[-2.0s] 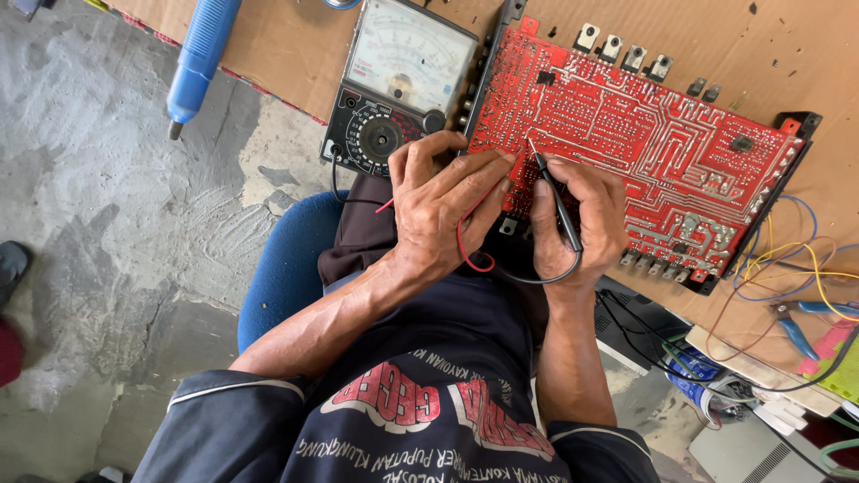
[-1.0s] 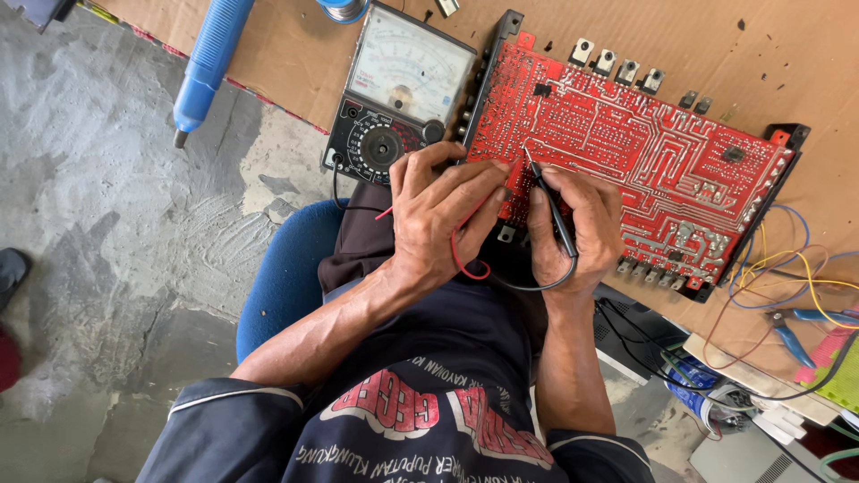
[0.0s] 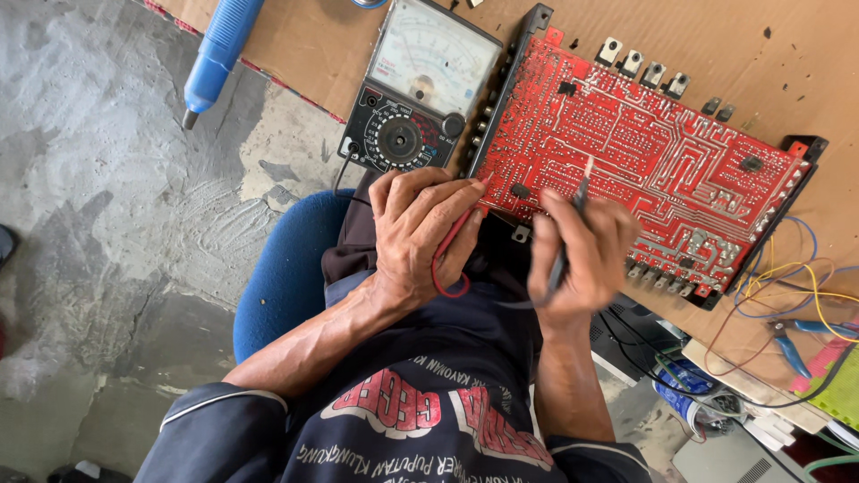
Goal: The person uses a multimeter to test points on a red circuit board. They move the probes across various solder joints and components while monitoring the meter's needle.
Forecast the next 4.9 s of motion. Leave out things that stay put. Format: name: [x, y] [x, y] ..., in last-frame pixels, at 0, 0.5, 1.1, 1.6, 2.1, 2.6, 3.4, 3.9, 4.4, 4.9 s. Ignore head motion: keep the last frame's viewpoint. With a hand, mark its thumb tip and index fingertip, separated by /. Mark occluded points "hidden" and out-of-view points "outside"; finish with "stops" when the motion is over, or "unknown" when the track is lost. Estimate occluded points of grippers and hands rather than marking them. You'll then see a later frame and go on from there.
black multimeter probe: [569, 225] [555, 237] [554, 230] [552, 227] [548, 226] [557, 228] [555, 229] [556, 228] [557, 243] [557, 231]
red multimeter probe: [459, 221] [472, 228] [476, 220] [479, 217] [474, 218] stops
left hand: [483, 214]/[485, 188] [499, 211]/[503, 192] [502, 200]/[509, 181] [504, 196]/[513, 177] [500, 194]/[509, 175] [497, 195]/[502, 175] [497, 193]/[505, 179] [497, 195]/[505, 179] [492, 204]/[497, 187] [499, 198]/[504, 184]
right hand: [537, 213]/[540, 194] [529, 205]/[543, 192] [529, 199]/[541, 188] [524, 199]/[535, 185] [522, 197]/[534, 183] [531, 197]/[544, 189] [530, 196]/[542, 190] [531, 196]/[541, 190] [532, 212]/[538, 211] [530, 200]/[541, 194]

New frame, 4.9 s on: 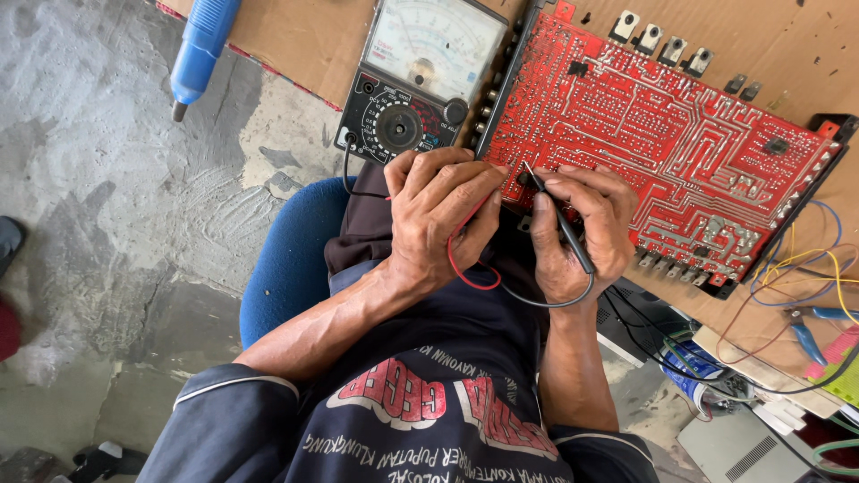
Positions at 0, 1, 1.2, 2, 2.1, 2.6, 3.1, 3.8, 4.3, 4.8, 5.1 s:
black multimeter probe: [565, 225] [577, 221] [588, 220] [589, 205] [588, 205] [587, 206] [586, 207] [585, 208] [584, 208] [585, 212] [553, 240]
right hand: [536, 194]/[548, 187] [563, 194]/[573, 182] [564, 184]/[582, 179] [553, 180]/[556, 174] [555, 180]/[557, 174] [554, 181]/[555, 177] [554, 181]/[554, 177] [554, 186]/[553, 178] [549, 185]/[550, 178] [552, 186]/[552, 179] [533, 199]/[545, 200]

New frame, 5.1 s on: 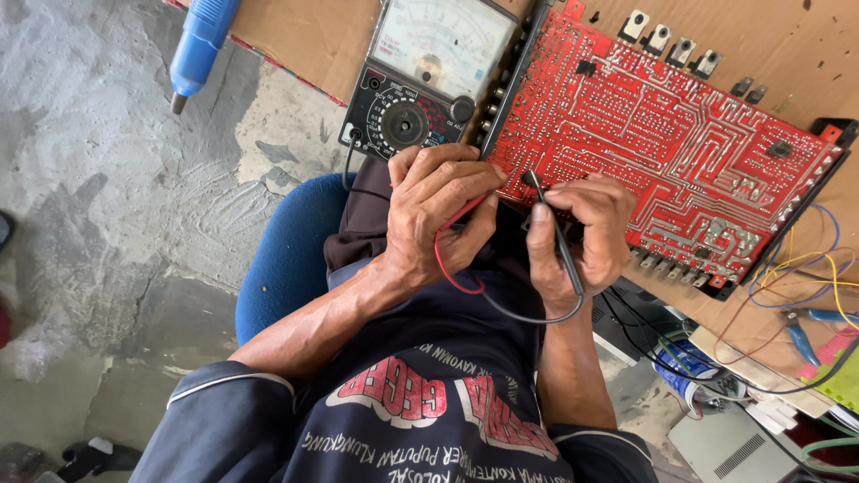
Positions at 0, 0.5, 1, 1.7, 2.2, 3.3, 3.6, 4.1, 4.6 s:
right hand: [540, 199]/[553, 200] [523, 198]/[536, 196] stops

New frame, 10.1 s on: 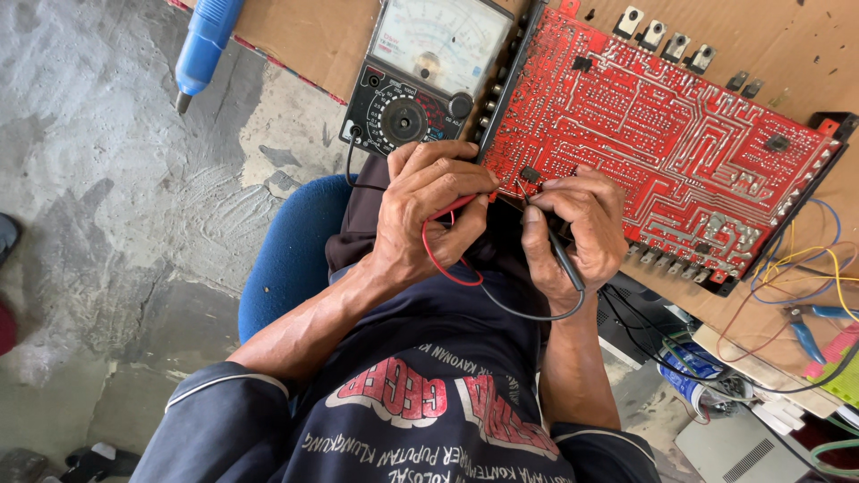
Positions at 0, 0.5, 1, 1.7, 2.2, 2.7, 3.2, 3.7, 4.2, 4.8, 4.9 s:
black multimeter probe: [557, 243] [556, 244] [554, 245] [555, 246] [553, 247] [554, 250] [554, 250] [536, 266] [559, 258] [565, 250] [561, 250]
red multimeter probe: [456, 204] [455, 204] [455, 205] [453, 205] [453, 206] [452, 208] [453, 207] [443, 213] [444, 218] stops
left hand: [487, 195]/[497, 188] [486, 196]/[495, 189] [486, 195]/[498, 188] [485, 197]/[495, 193] [484, 197]/[497, 191] [483, 198]/[495, 195] [484, 199]/[496, 196] [477, 206]/[489, 200] stops
right hand: [527, 203]/[534, 202] [527, 204]/[534, 205] [526, 204]/[532, 203] [526, 206]/[531, 207] [525, 205]/[530, 206] [526, 210]/[530, 211] [525, 210]/[527, 211] [509, 230]/[519, 224] [526, 222]/[531, 215] [523, 221]/[528, 213] [519, 220]/[526, 212]

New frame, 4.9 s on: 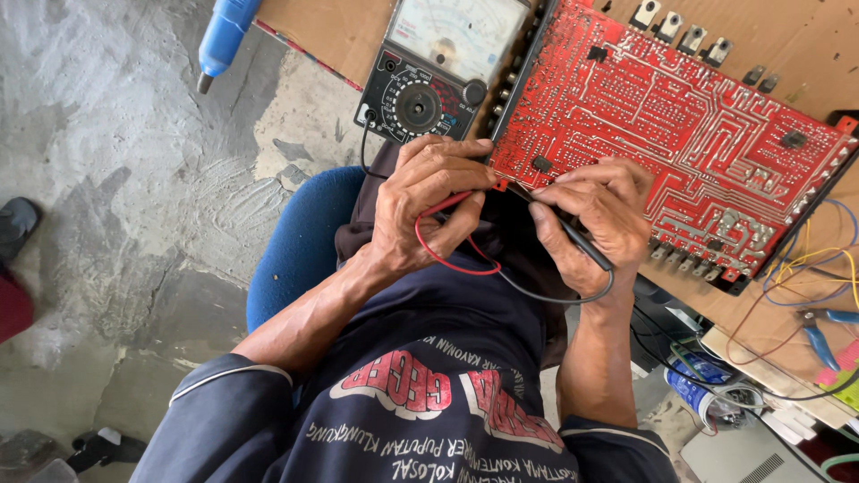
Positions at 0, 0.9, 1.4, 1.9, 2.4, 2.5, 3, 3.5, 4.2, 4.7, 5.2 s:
black multimeter probe: [572, 233] [570, 229] [574, 231] [573, 231] [576, 239] [571, 236] [559, 229] [558, 227] [586, 239] [559, 237] [528, 257]
right hand: [531, 203]/[537, 196] [528, 199]/[532, 194] [529, 200]/[535, 195] [531, 200]/[535, 194] [533, 207]/[538, 196] [528, 204]/[535, 197] [514, 202]/[519, 191] [512, 199]/[519, 191] [540, 209]/[545, 206] [516, 208]/[523, 200] [502, 235]/[503, 202]

